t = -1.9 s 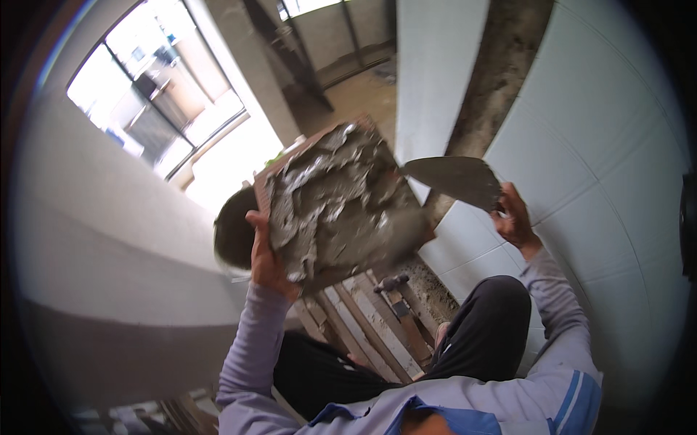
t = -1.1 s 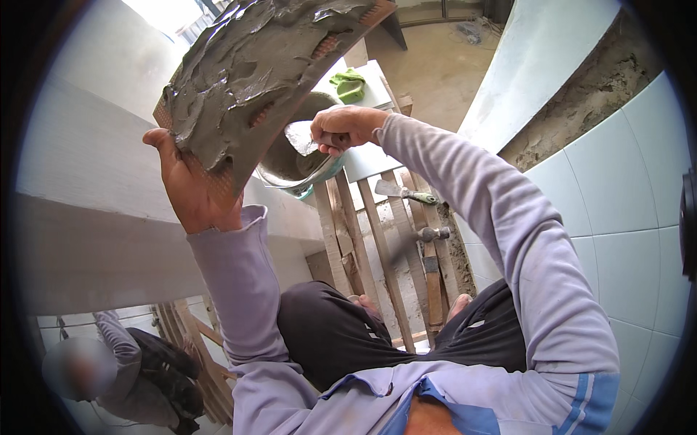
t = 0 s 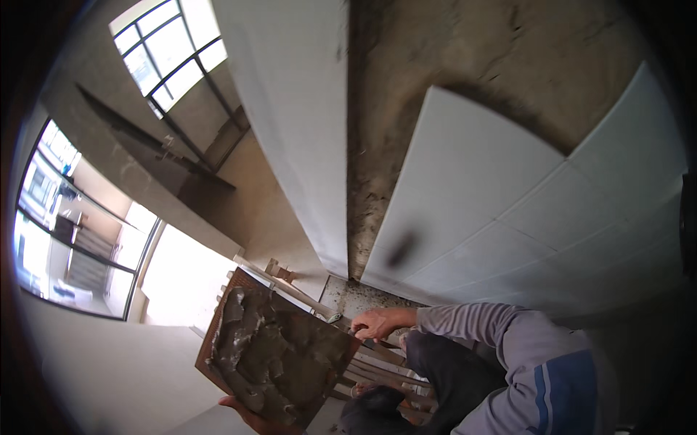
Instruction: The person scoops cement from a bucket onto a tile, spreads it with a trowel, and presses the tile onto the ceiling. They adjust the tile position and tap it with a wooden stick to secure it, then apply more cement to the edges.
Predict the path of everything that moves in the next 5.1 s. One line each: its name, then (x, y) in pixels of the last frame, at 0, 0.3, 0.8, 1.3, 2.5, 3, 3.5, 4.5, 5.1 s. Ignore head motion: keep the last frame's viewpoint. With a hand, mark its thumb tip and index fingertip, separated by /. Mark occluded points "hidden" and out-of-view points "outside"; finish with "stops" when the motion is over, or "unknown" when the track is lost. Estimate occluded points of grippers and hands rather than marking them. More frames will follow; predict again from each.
white square tile with cement-coated back: (277, 350) (332, 352) (451, 280) (467, 245) (409, 223) (287, 231) (377, 244) (476, 210) (486, 182)
left hand: (218, 397)/(233, 365) (204, 381)/(256, 340) (293, 254)/(333, 258) (338, 165)/(381, 197) (231, 140)/(308, 163) (168, 166)/(249, 174) (250, 146)/(316, 175) (366, 119)/(408, 157) (380, 103)/(430, 119)
right hand: (357, 336)/(356, 334) (434, 330)/(413, 328) (560, 257)/(520, 255) (551, 247)/(519, 252) (554, 234)/(519, 164) unknown

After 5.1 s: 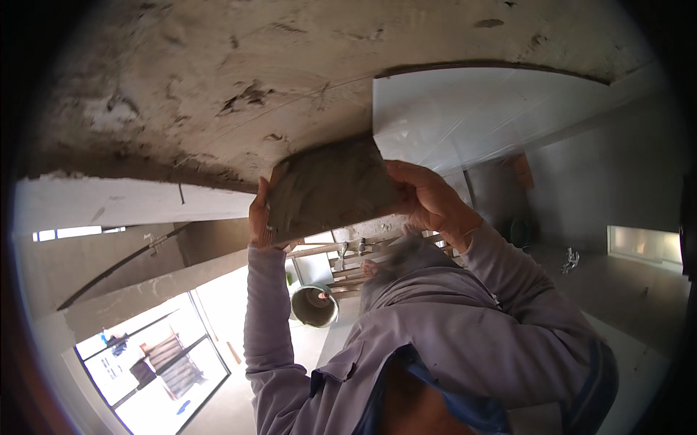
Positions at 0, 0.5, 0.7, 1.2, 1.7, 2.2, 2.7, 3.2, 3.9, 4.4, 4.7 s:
white square tile with cement-coated back: (330, 190) (321, 145) (318, 142) (314, 137) (308, 128) (302, 122) (299, 127) (303, 113) (305, 106) (301, 115) (321, 96)
left hand: (259, 180)/(286, 166) (258, 150)/(287, 144) (260, 148)/(282, 140) (245, 148)/(283, 142) (335, 138)/(285, 138) (304, 112)/(298, 152) (309, 107)/(287, 155) (314, 104)/(285, 155) (319, 86)/(285, 146) (326, 82)/(290, 142) (324, 100)/(289, 132)
right hand: (392, 164)/(372, 170) (395, 123)/(375, 127) (390, 120)/(370, 127) (374, 115)/(386, 109) (370, 97)/(383, 96) (374, 86)/(392, 86) (406, 62)/(401, 56) (319, 86)/(316, 83) (189, 134)/(189, 121) (232, 117)/(233, 101) (337, 211)/(350, 202)

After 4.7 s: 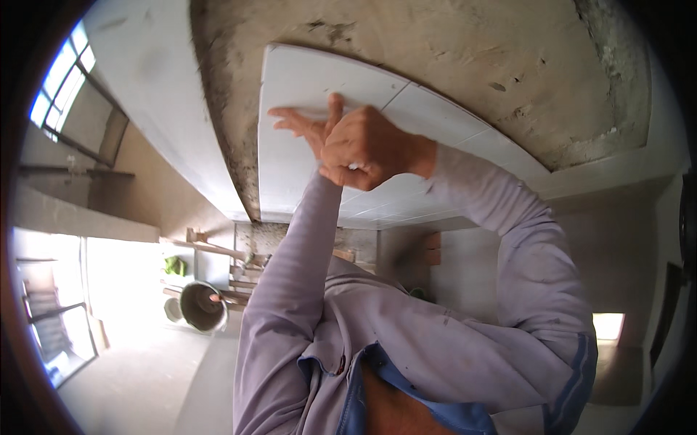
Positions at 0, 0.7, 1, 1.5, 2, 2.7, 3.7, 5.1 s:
white square tile with cement-coated back: (321, 87) (298, 107) (295, 108) (294, 107) (301, 96) (300, 104) (314, 102) (298, 94)
left hand: (325, 90)/(271, 106) (287, 140)/(246, 133) (259, 136)/(241, 131) (248, 133)/(237, 132) (254, 110)/(237, 108) (248, 108)/(240, 107) (264, 105)/(254, 100) (269, 113)/(239, 96)
right hand: (322, 166)/(337, 163) (338, 143)/(344, 147) (338, 144)/(348, 148) (342, 142)/(353, 152) (344, 134)/(355, 144) (346, 138)/(357, 149) (349, 131)/(356, 137) (348, 124)/(365, 142)

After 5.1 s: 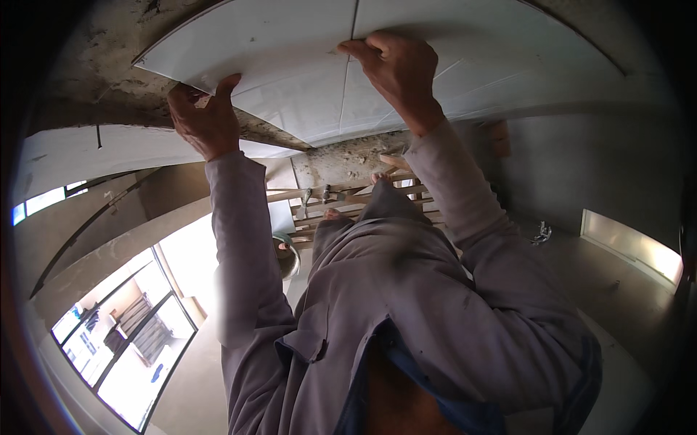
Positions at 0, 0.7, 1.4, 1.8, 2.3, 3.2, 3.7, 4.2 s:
white square tile with cement-coated back: (256, 41) (289, 14) (291, 20) (284, 23) (279, 26) (281, 28) (267, 36) (267, 56)
left hand: (238, 75)/(195, 80) (361, 48)/(251, 79) (375, 49)/(260, 76) (368, 50)/(256, 77) (364, 52)/(252, 79) (364, 55)/(253, 82) (358, 52)/(236, 82) (355, 65)/(224, 84)
right hand: (337, 47)/(371, 60) (369, 23)/outside (355, 25)/outside (361, 24)/outside (360, 5)/outside outside outside outside

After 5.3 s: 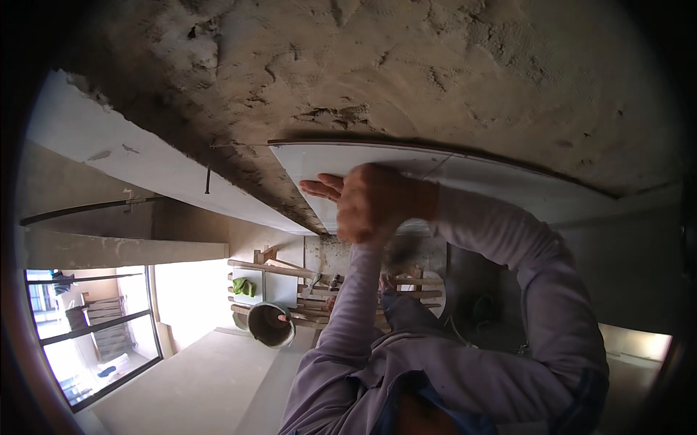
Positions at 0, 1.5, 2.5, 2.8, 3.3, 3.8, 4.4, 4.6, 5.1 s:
white square tile with cement-coated back: hidden hidden (350, 156) (353, 158) (363, 147) (366, 148) (371, 146) (368, 146) (359, 142)
right hand: (355, 252)/(363, 240) (340, 243)/(353, 232) (336, 252)/(361, 233) (366, 238)/(383, 224) (393, 243)/(408, 230) (398, 224)/(410, 215) (419, 264)/(431, 254) (390, 254)/(401, 243) (386, 232)/(398, 227)

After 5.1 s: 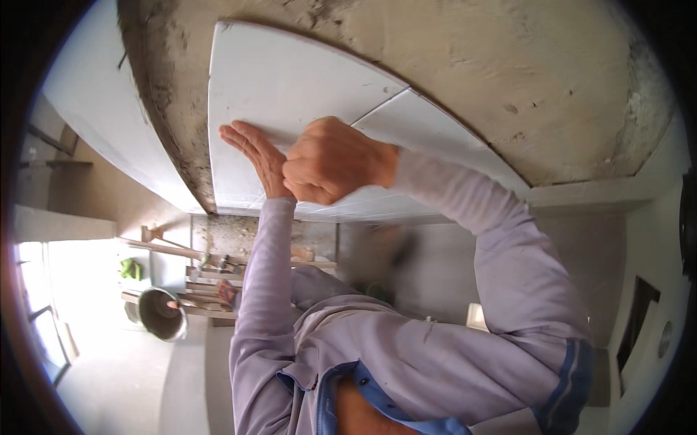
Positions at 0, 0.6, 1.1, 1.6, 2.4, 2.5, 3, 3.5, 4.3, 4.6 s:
white square tile with cement-coated back: (289, 85) (328, 81) (334, 76) (327, 76) (275, 102) (275, 100) (288, 99) (267, 96) (260, 107) (260, 109)
left hand: (307, 139)/(236, 126) (396, 113)/(375, 84) (401, 104)/(372, 87) (395, 114)/(370, 84) (282, 139)/(196, 108) (281, 138)/(195, 107) (195, 63)/(186, 64) (166, 59)/(172, 59) (162, 62)/(173, 68) (172, 64)/(173, 69)
right hand: (307, 180)/(323, 174) (403, 112)/(419, 105) (402, 117)/(415, 107) (404, 110)/(418, 100) (397, 105)/(409, 96) (399, 104)/(410, 96) (413, 105)/(423, 98) (419, 123)/(436, 112) (510, 138)/(533, 126) (501, 136)/(526, 125)

